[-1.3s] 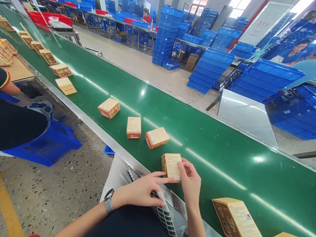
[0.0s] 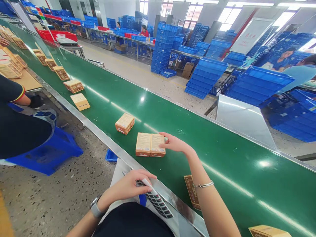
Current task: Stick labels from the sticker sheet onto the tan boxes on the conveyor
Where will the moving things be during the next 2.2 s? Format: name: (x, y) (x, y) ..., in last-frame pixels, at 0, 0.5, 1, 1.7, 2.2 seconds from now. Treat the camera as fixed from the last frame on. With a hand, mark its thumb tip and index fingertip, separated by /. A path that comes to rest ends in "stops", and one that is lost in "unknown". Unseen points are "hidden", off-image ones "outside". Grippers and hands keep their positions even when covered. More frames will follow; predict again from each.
sticker sheet: (157, 199) (150, 184) (156, 190) (160, 189) (181, 209)
tan box: (158, 145) (160, 148) (160, 148) (160, 148) (181, 166)
left hand: (152, 190)/(153, 193) (151, 170)/(153, 172) (158, 178)/(158, 182) (164, 174)/(165, 176) (186, 210)/(187, 207)
right hand: (159, 145)/(158, 135) (163, 174)/(161, 172) (167, 180)/(163, 184) (178, 186)/(172, 185) (190, 159)/(185, 160)

